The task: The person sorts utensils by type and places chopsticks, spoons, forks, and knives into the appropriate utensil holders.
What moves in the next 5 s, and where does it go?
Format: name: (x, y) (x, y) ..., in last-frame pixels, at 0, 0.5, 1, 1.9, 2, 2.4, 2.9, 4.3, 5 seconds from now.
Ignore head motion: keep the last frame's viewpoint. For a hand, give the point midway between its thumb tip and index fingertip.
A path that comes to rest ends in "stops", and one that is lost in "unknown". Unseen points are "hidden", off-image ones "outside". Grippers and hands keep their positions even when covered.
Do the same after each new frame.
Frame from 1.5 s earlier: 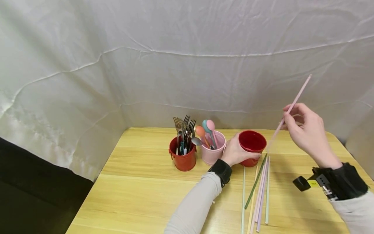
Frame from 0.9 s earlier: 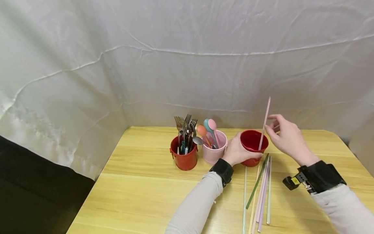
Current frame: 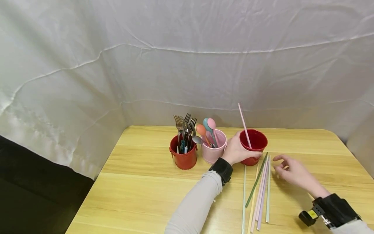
pale mint chopstick: (269, 189) (269, 189) (271, 190) (271, 188) (272, 188) (278, 190) (283, 188) (281, 123) (268, 117)
right hand: (274, 164) (269, 187) (267, 190) (272, 189) (273, 187) (278, 188) (280, 185) (279, 131) (265, 124)

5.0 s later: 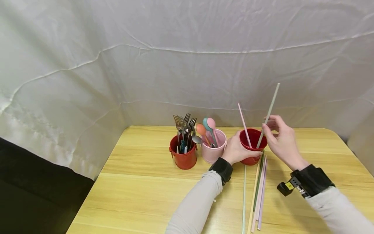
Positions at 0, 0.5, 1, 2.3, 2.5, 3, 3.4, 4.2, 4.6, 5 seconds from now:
pale mint chopstick: (268, 116) (248, 125) stops
lavender chopstick: (263, 193) (263, 193) (263, 193) (266, 192) (268, 190) (272, 187) (272, 189) (281, 191) (285, 189) (289, 183)
pale pink chopstick: (261, 187) (261, 187) (261, 187) (265, 188) (266, 187) (270, 184) (271, 186) (279, 188) stops
pale pink chopstick: (258, 196) (258, 196) (258, 196) (262, 196) (264, 195) (267, 194) (262, 195) stops
right hand: (265, 123) (271, 138) (269, 162) (261, 192) (263, 191) (268, 185) (268, 183) (277, 184) (281, 183) (286, 177)

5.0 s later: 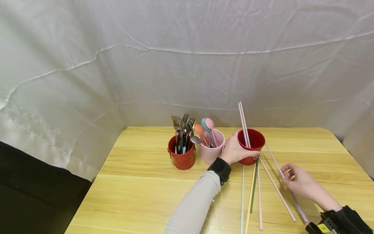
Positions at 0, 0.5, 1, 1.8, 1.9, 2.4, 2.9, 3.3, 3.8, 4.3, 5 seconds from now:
lavender chopstick: (286, 182) (287, 163) (283, 134) (267, 116) (263, 117) (244, 124) stops
right hand: (283, 176) (285, 160) (284, 136) (266, 119) (262, 122) (266, 136) (275, 155) (275, 171) (271, 180) (271, 180) (276, 181)

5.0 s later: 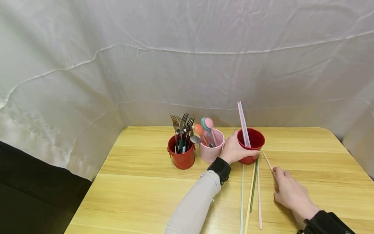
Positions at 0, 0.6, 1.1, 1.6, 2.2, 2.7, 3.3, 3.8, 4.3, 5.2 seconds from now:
pale pink chopstick: (279, 185) (282, 188) (281, 188) (281, 172) (280, 154) (277, 121) (265, 105) (241, 124) stops

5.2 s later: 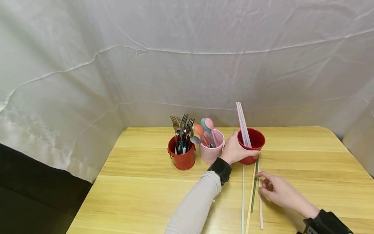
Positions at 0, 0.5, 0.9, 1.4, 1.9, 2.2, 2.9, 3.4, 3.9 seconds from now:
pale pink chopstick: (260, 194) (260, 194) (263, 194) (270, 194) (273, 194) (275, 194) (285, 191) (291, 187) (292, 174)
dark green chopstick: (255, 183) (257, 185) (261, 186) (267, 185) (269, 185) stops
pale yellow chopstick: (251, 198) (253, 198) (259, 198) (267, 198) stops
right hand: (257, 183) (253, 188) (258, 190) (263, 188) (271, 181) (272, 181) (280, 182) (282, 179) (282, 165)

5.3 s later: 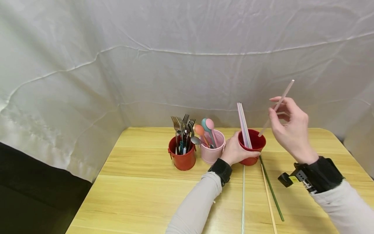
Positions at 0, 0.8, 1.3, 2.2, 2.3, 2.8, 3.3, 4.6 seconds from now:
pale pink chopstick: (276, 109) (249, 124) stops
dark green chopstick: (271, 188) (271, 188) (271, 188) (271, 188) (271, 188) (272, 188) (280, 188) (279, 188)
right hand: (270, 106) (264, 131) (269, 143) (268, 170) (268, 174) (269, 180) (276, 183) (272, 186)

